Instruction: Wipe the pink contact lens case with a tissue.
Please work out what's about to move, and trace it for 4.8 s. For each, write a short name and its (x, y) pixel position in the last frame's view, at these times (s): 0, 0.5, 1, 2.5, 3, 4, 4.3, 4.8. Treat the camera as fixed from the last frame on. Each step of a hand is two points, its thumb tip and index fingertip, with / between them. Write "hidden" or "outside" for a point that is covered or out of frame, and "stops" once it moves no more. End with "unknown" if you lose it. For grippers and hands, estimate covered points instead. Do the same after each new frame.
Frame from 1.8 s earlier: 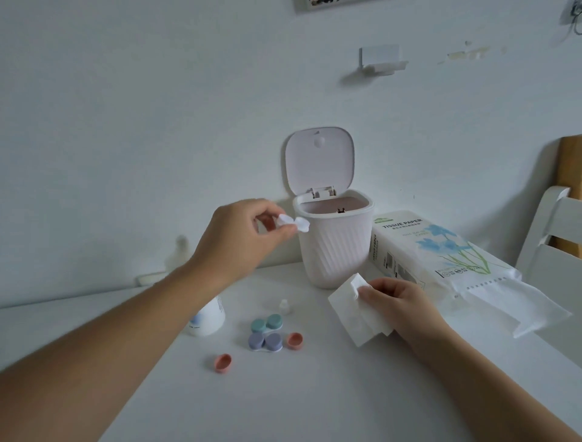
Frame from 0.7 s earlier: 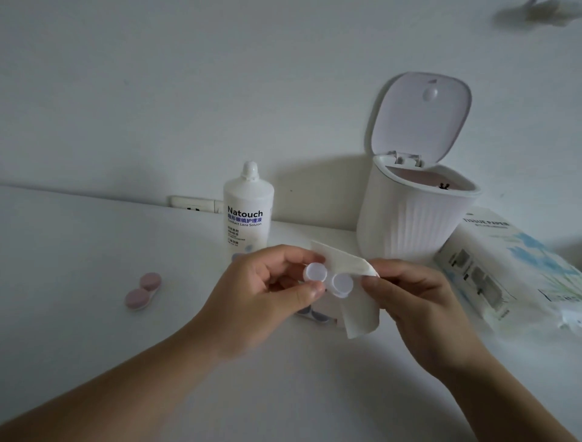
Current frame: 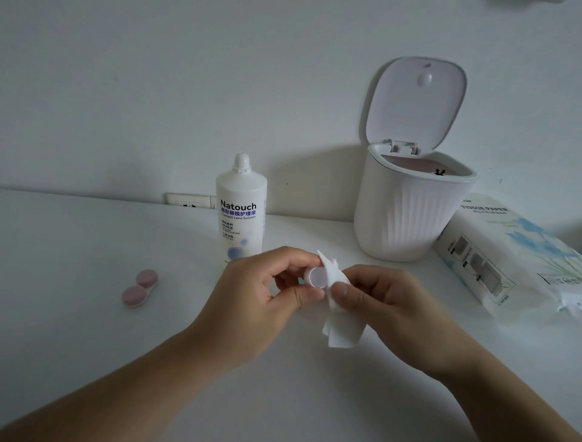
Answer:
translucent white contact lens case base: (322, 279) (320, 277) (322, 285) hidden (325, 282) (324, 298) (321, 275) (318, 279)
white tissue: (339, 305) (337, 313) (338, 323) (334, 280) (341, 298) (355, 299) (381, 268) (403, 300)
left hand: (319, 289)/(326, 272) (317, 281)/(318, 270) (320, 292)/(327, 280) (319, 294)/(331, 289) (319, 290)/(330, 269) (344, 314)/(319, 299) (320, 290)/(313, 278) (316, 283)/(308, 273)
right hand: (334, 280)/(325, 299) (331, 287)/(320, 306) (332, 293)/(329, 315) (336, 278)/(325, 279) (342, 282)/(330, 297) (354, 280)/(343, 295) (387, 260)/(379, 259) (418, 302)/(391, 267)

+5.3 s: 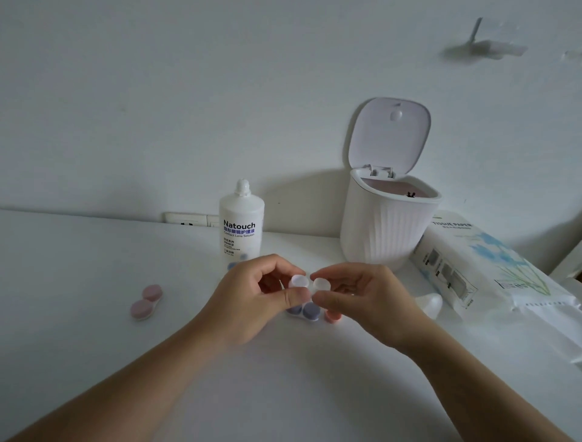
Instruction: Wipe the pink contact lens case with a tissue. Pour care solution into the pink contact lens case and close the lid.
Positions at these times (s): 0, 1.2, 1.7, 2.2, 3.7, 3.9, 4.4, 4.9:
translucent white contact lens case base: (310, 285) (321, 269) (312, 276) (316, 276) (311, 284) stops
white Natouch care solution bottle: (242, 229) (244, 238) (252, 237) (251, 242) (255, 249) stops
left hand: (312, 290)/(305, 277) (261, 259)/(248, 232) (257, 271)/(250, 225) (244, 268)/(247, 221) (233, 258)/(248, 224) stops
right hand: (316, 296)/(312, 283) (325, 276)/(325, 269) (317, 284)/(313, 269) (325, 287)/(317, 271) (315, 291)/(315, 282) stops

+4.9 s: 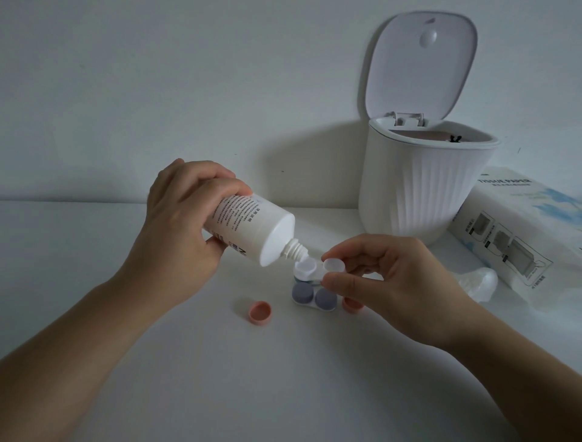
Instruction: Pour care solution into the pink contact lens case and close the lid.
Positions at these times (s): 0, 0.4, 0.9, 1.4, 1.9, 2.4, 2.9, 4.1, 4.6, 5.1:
translucent white contact lens case base: (320, 269) (320, 269) (321, 265) (320, 266) (321, 264) (323, 260) (322, 261) (321, 262) (322, 256) (322, 266)
white Natouch care solution bottle: (251, 228) (252, 229) (251, 224) (251, 225) (251, 223) (250, 219) (252, 222) (252, 223) (254, 217) (256, 215)
left hand: (221, 237)/(238, 195) (225, 238)/(240, 198) (227, 238)/(240, 195) (227, 234)/(239, 196) (226, 235)/(239, 192) (226, 235)/(237, 188) (223, 233)/(240, 191) (223, 234)/(242, 192) (241, 242)/(244, 187) (246, 250)/(248, 188)
right hand: (326, 278)/(325, 268) (327, 278)/(326, 270) (330, 275)/(329, 267) (329, 274)/(328, 267) (330, 272)/(329, 266) (330, 267)/(331, 263) (330, 270)/(329, 265) (328, 272)/(329, 263) (331, 266)/(329, 254) (332, 271)/(332, 263)

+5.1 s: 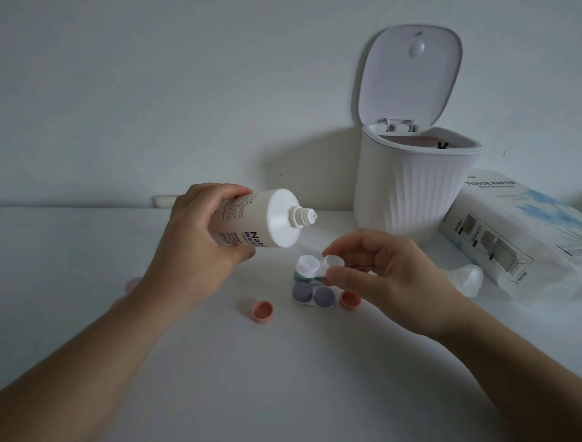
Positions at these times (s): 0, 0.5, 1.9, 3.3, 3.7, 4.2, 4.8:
translucent white contact lens case base: (320, 266) (326, 299) (332, 341) (322, 317) (331, 309) stops
white Natouch care solution bottle: (257, 219) (256, 219) (257, 226) (258, 235) (268, 249) (268, 259) (268, 259)
left hand: (248, 252)/(249, 194) (249, 249)/(246, 194) (246, 257)/(246, 199) (248, 263)/(252, 207) (256, 267)/(261, 221) (252, 271)/(266, 228) (244, 265)/(264, 229)
right hand: (330, 271)/(329, 264) (335, 310)/(333, 295) (347, 365)/(355, 346) (331, 329)/(331, 317) (342, 320)/(342, 318) stops

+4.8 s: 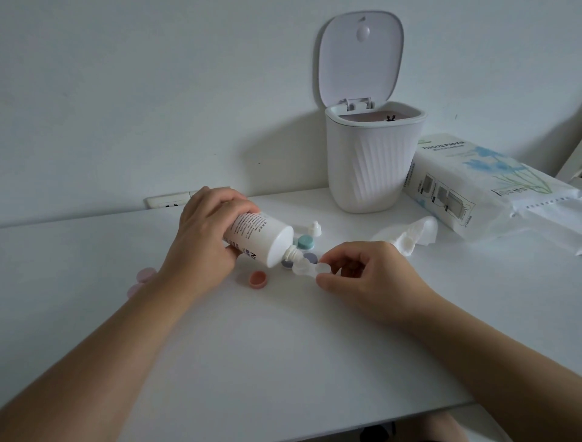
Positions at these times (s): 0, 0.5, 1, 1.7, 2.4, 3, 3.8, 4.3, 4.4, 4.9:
translucent white contact lens case base: (312, 269) (311, 268) (311, 267) (312, 234) (310, 228) (313, 234) (308, 239) (308, 241) (308, 241) (308, 236)
white Natouch care solution bottle: (257, 237) (257, 235) (256, 234) (246, 220) (243, 216) (249, 219) (247, 220) (248, 222) (247, 222) (245, 215)
left hand: (237, 245)/(250, 211) (232, 243)/(247, 210) (240, 246)/(249, 209) (238, 242)/(236, 197) (235, 237)/(231, 192) (238, 238)/(239, 194) (228, 236)/(237, 196) (226, 235)/(238, 198) (225, 235)/(237, 199) (237, 235)/(234, 192)
right hand: (321, 275)/(322, 274) (319, 275)/(322, 274) (320, 274)/(322, 274) (322, 242)/(319, 235) (320, 231)/(315, 228) (322, 238)/(319, 236) (317, 240)/(314, 240) (317, 244)/(315, 242) (317, 244)/(315, 243) (319, 239)/(317, 239)

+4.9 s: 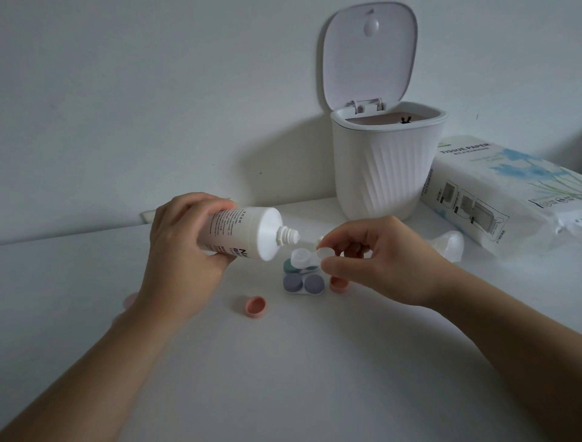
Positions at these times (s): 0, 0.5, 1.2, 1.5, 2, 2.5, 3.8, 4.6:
white Natouch care solution bottle: (242, 232) (241, 233) (241, 235) (243, 236) (244, 236) (245, 232) (218, 217) (213, 208)
left hand: (234, 254)/(229, 207) (234, 255)/(228, 208) (224, 253)/(229, 209) (222, 252)/(229, 208) (216, 250)/(229, 209) (223, 250)/(229, 205) (241, 237)/(221, 211) (293, 285)/(289, 245)
right hand: (325, 261)/(323, 261) (327, 259)/(321, 257) (325, 259)/(321, 258) (325, 260)/(321, 259) (324, 260)/(322, 260) (325, 258)/(321, 253) (329, 253)/(322, 246) (320, 267)/(312, 260)

